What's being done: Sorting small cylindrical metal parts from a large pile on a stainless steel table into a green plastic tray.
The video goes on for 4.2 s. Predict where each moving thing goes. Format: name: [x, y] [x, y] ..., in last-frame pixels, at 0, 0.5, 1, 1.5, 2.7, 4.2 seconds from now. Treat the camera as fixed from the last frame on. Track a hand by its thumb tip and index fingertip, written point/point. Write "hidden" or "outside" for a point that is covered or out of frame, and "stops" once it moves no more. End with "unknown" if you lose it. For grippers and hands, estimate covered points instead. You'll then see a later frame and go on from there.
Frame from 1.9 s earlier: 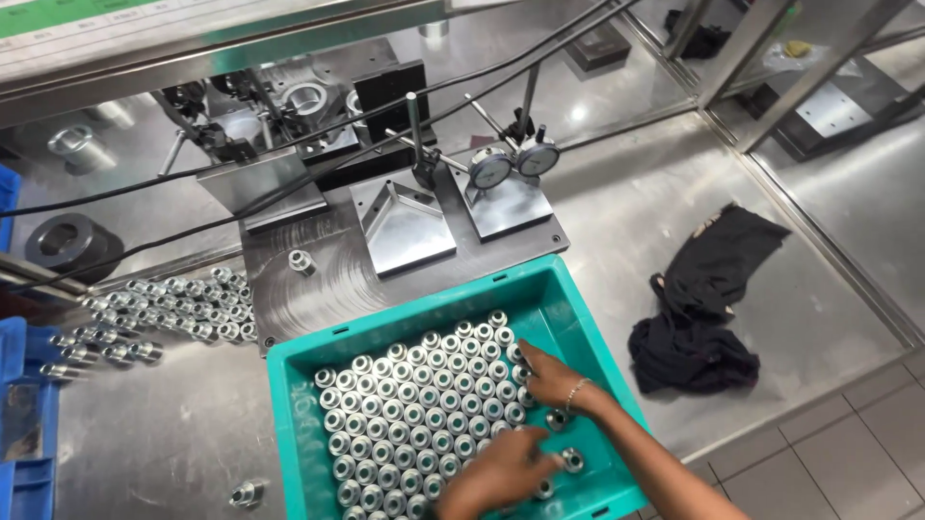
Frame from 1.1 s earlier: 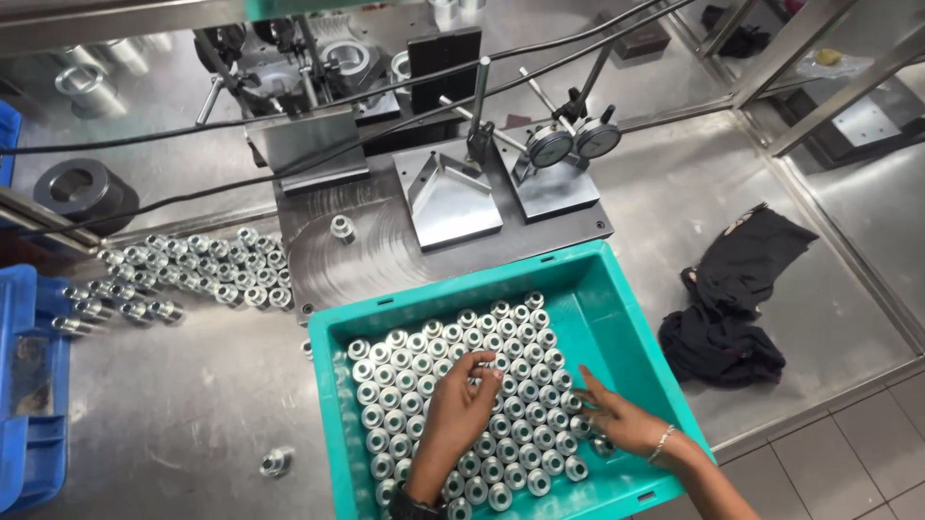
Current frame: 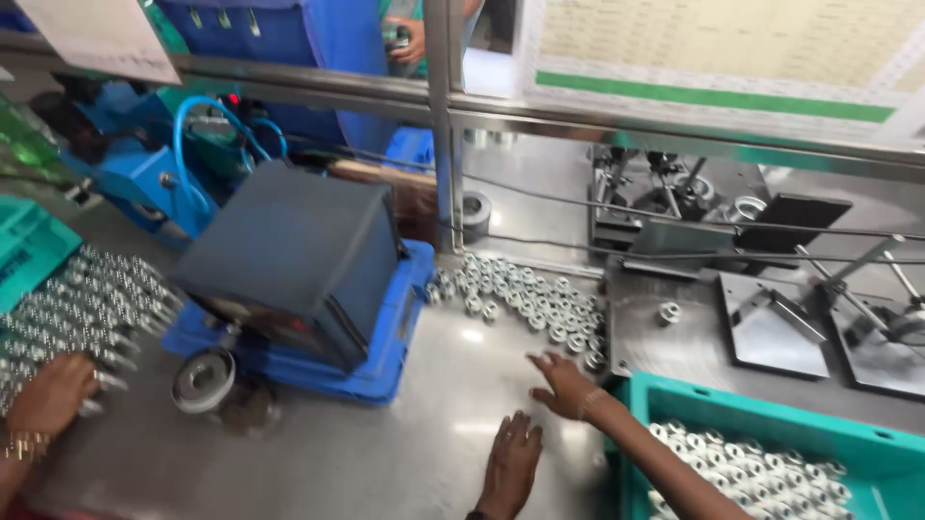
handful of metal parts: [483, 305] [476, 310] [482, 348] [442, 398] [716, 480] outside
handful of metal parts: [564, 335] [545, 328] [515, 410] hidden hidden hidden
left hand: [533, 444]/[536, 422] [499, 330]/[492, 293] [498, 349]/[484, 342] [460, 401]/[452, 390] [756, 500]/[744, 485] outside
right hand: [534, 391]/[532, 350] [515, 331]/[539, 318] [493, 410]/[511, 397] unknown

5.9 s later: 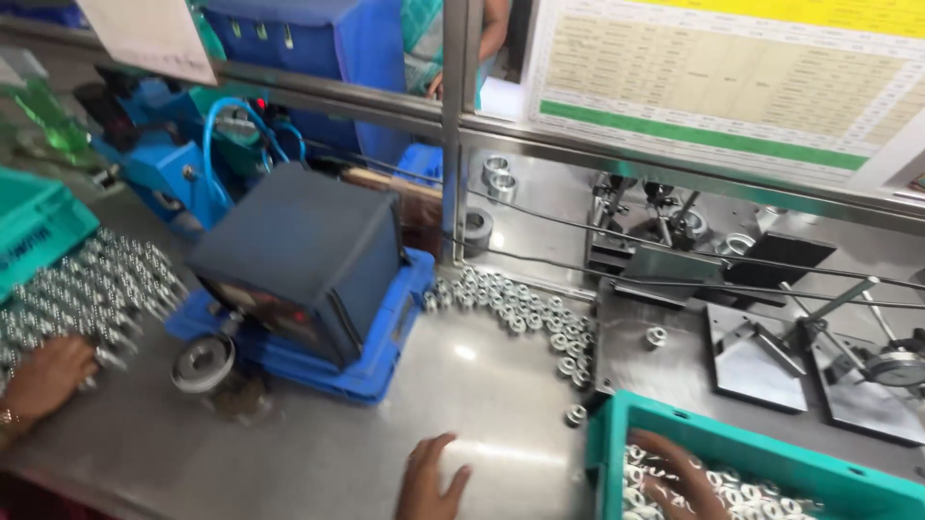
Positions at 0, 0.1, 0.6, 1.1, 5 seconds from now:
left hand: [462, 464]/[449, 431] [475, 433]/[463, 393] [490, 300]/[474, 281] [483, 308]/[473, 293] unknown

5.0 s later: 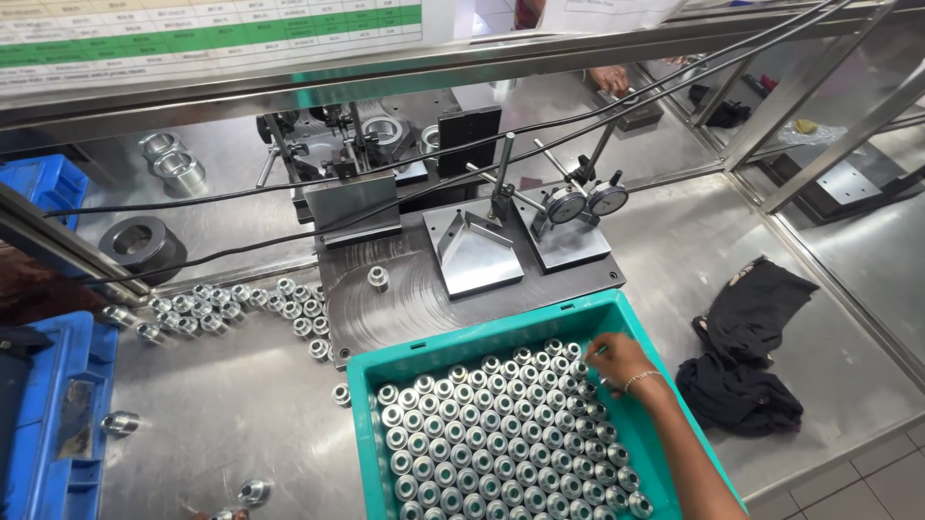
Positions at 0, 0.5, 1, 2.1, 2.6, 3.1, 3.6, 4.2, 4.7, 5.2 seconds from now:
bunch of metal parts: [199, 308] [199, 308] [199, 308] [199, 308] [198, 311] [203, 376] [224, 494] hidden hidden hidden
small cylindrical metal part: [120, 423] [120, 423] [120, 423] [120, 423] [120, 423] [120, 423] [120, 423] [202, 452] [184, 476] hidden
small cylindrical metal part: hidden hidden hidden [78, 320] [78, 320] [78, 320] [78, 320] [78, 320] [125, 336] hidden
right hand: [587, 359]/[589, 356] [606, 333]/[589, 351] [615, 363]/[595, 343] [169, 432]/[171, 393] [180, 344]/[183, 293] [180, 400]/[189, 355] outside/[218, 471] [119, 382]/[116, 350] [133, 349]/[134, 327] [190, 448]/[216, 429]

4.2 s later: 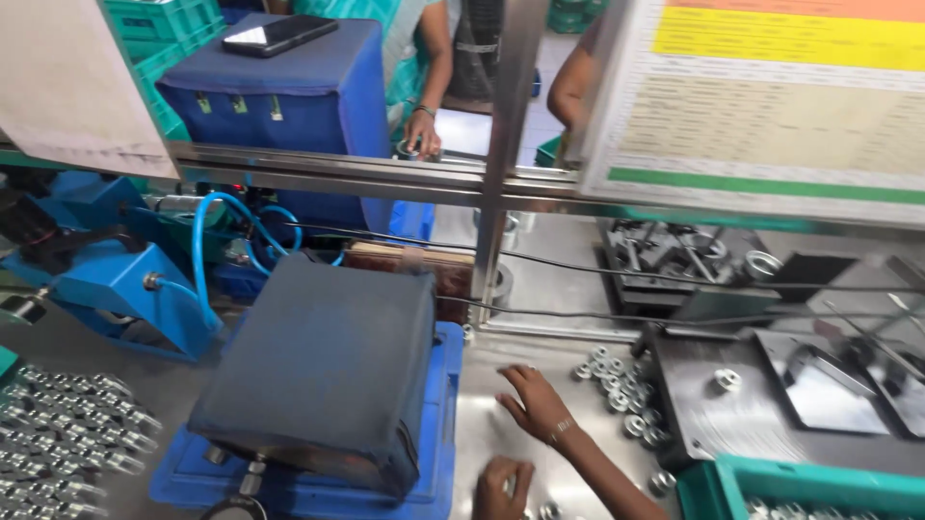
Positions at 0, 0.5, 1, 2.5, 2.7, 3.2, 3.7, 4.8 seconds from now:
small cylindrical metal part: [509, 484] [501, 502] hidden hidden hidden hidden hidden hidden
small cylindrical metal part: [467, 334] [477, 356] hidden hidden hidden hidden hidden hidden
bunch of metal parts: [624, 390] [624, 390] [624, 390] [641, 381] [642, 394] [611, 496] outside outside
small cylindrical metal part: [662, 481] [662, 481] [662, 481] [662, 481] [662, 481] [662, 481] outside hidden
left hand: [528, 468]/[525, 469] [515, 477]/[506, 454] [541, 462]/[551, 454] [633, 380]/[635, 379] [629, 391]/[631, 388] [590, 476]/[596, 473] [473, 502]/[501, 498] outside
right hand: [499, 398]/[500, 370] [477, 368]/[479, 351] [527, 479]/[538, 470] [611, 396]/[638, 379] [609, 406]/[633, 392] [567, 512]/[589, 487] outside/[644, 515] outside

